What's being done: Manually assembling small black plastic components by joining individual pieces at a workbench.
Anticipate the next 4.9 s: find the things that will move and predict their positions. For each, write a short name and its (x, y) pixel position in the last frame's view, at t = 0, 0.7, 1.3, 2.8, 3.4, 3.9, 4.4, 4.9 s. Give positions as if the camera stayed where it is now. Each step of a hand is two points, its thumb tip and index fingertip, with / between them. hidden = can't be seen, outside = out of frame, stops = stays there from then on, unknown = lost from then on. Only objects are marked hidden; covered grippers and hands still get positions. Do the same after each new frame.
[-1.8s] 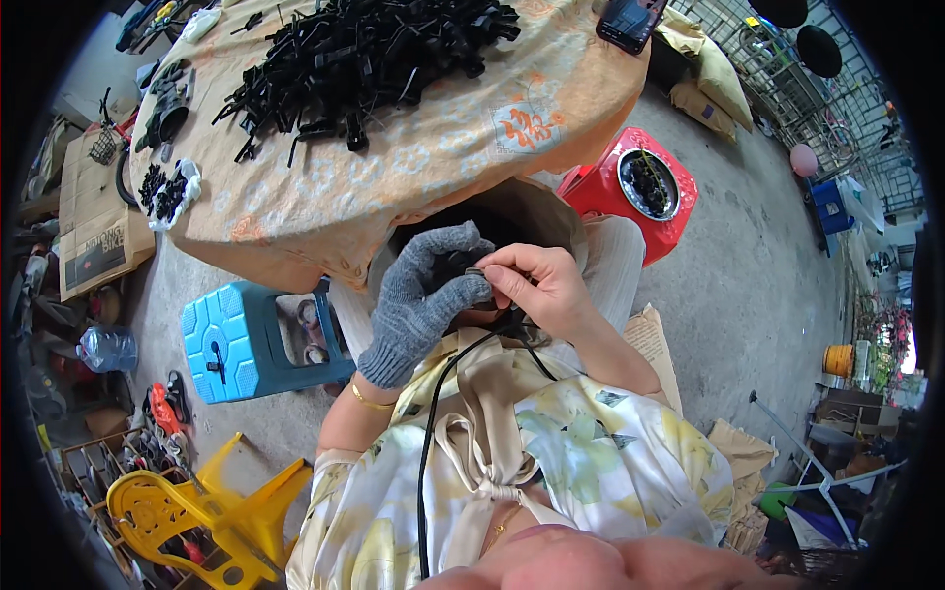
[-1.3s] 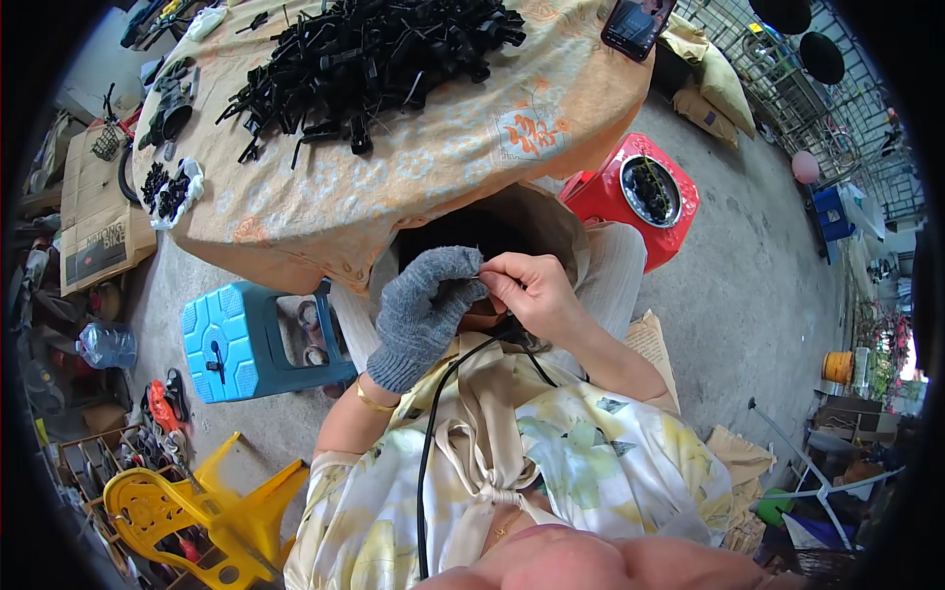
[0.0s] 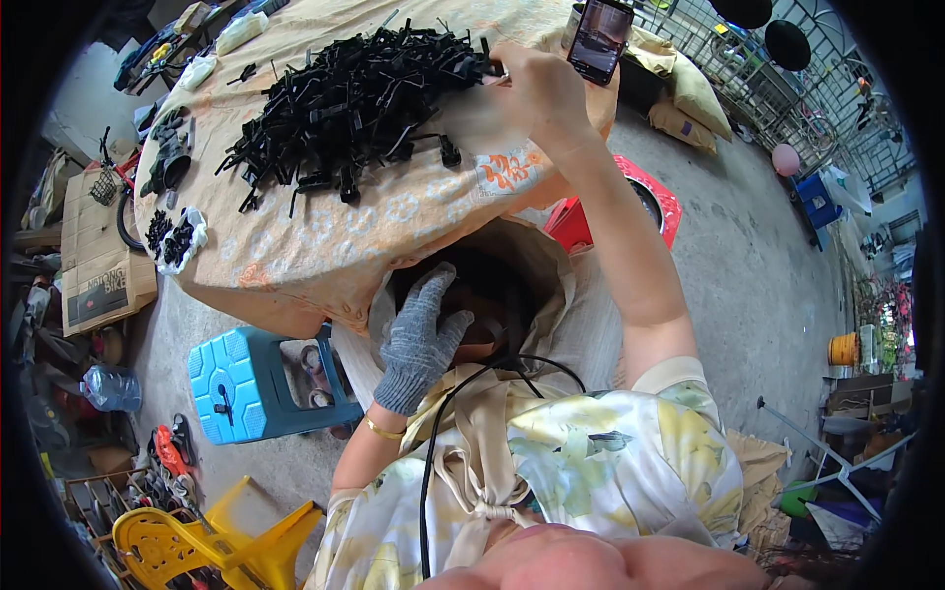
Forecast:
small metal trimming blade: hidden (515, 272) (501, 307) (468, 300) (492, 315) (470, 297) (469, 307) (512, 188)
black plastic component: (495, 68) (474, 270) (472, 311) (462, 294) (472, 307) (454, 290) (464, 305) hidden
left hand: (464, 317)/(449, 272) (457, 319)/(439, 266) (469, 351)/(454, 320) (462, 313)/(461, 289) (466, 331)/(463, 281) (469, 310)/(457, 269) (468, 318)/(462, 292) (453, 312)/(448, 276)
right hand: (490, 77)/(500, 64) (482, 278)/(487, 254) (466, 337)/(467, 310) (473, 304)/(465, 306) (477, 330)/(487, 314) (482, 296)/(471, 301) (471, 306)/(464, 310) (512, 202)/(519, 191)

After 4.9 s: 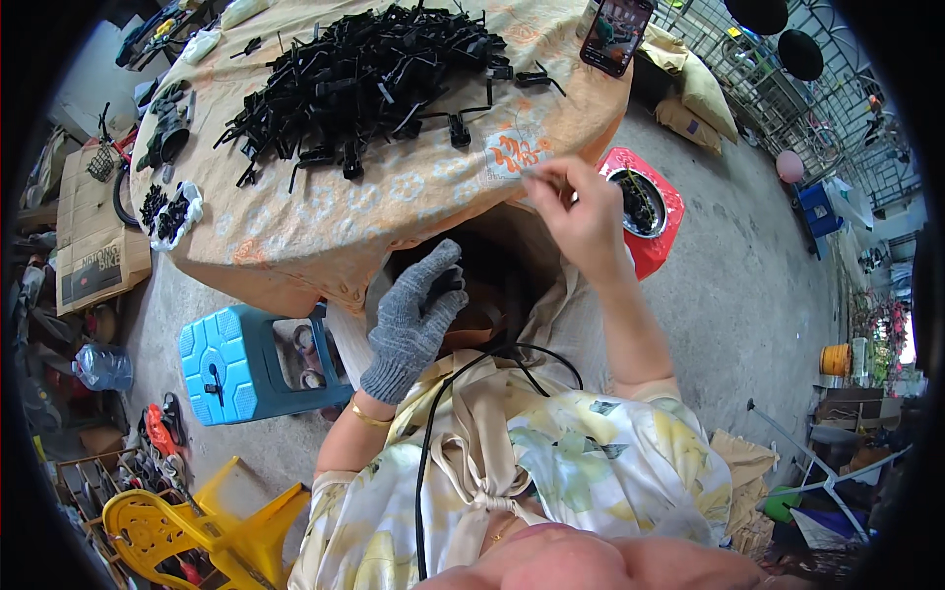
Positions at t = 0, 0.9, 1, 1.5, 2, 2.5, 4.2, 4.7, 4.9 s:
small metal trimming blade: (524, 173) (472, 260) (480, 268) (469, 274) (457, 281) (465, 285) (475, 285) (481, 282) (539, 131)
black plastic component with bent stem: (459, 133) (452, 259) (453, 274) (448, 286) (442, 276) (458, 284) (463, 278) (472, 283) hidden
left hand: (455, 297)/(452, 259) (457, 283)/(428, 244) (461, 287)/(435, 242) (478, 317)/(448, 245) (463, 293)/(452, 249) (465, 294)/(461, 263) (471, 298)/(463, 262) (471, 296)/(472, 271) (451, 276)/(453, 246)
right hand: (523, 188)/(530, 176) (485, 261)/(486, 262) (480, 273)/(483, 274) (477, 292)/(470, 293) (470, 283)/(461, 287) (469, 287)/(462, 293) (488, 285)/(484, 288) (491, 277)/(493, 273) (533, 147)/(535, 132)

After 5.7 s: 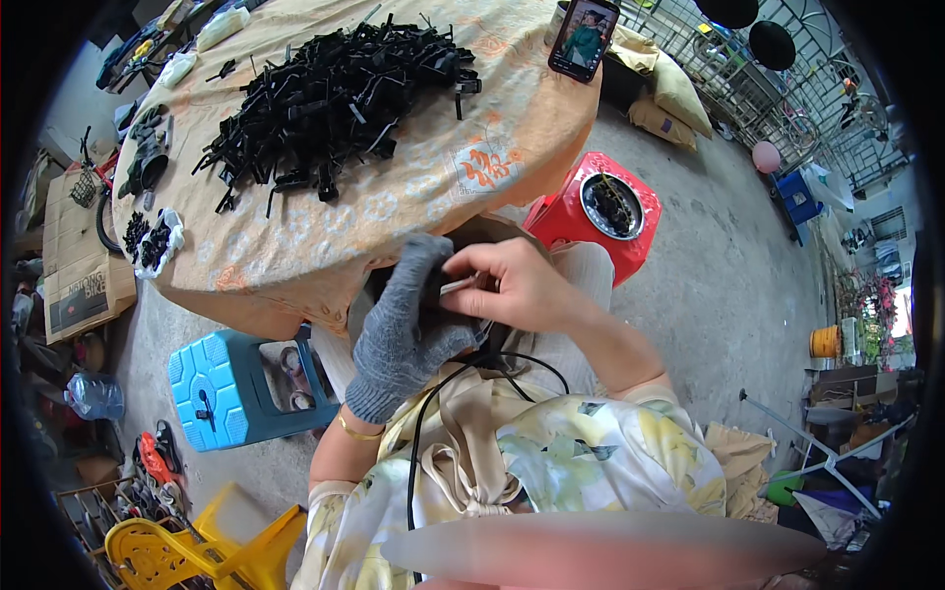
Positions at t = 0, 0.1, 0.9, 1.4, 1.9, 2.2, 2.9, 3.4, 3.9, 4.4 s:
small metal trimming blade: (459, 283) (459, 290) (440, 294) (454, 308) (454, 291) (484, 297) (454, 291) (454, 298) hidden hidden
black plastic component with thin stem: (439, 283) (437, 296) (421, 292) (443, 310) (445, 304) (470, 328) (435, 284) (445, 297) hidden hidden
left hand: (470, 332)/(427, 248) (477, 343)/(436, 252) (444, 307)/(427, 267) (450, 320)/(444, 299) (450, 319)/(436, 264) (449, 354)/(451, 306) (445, 303)/(435, 270) (449, 311)/(446, 287) (434, 295)/(434, 256) (438, 308)/(424, 255)
right hand: (454, 301)/(446, 271) (446, 311)/(440, 284) (453, 295)/(443, 297) (455, 306)/(449, 313) (448, 304)/(454, 282) (479, 308)/(473, 297) (466, 292)/(464, 291) (457, 298)/(454, 310) (485, 105)/(477, 84) (477, 120)/(461, 92)

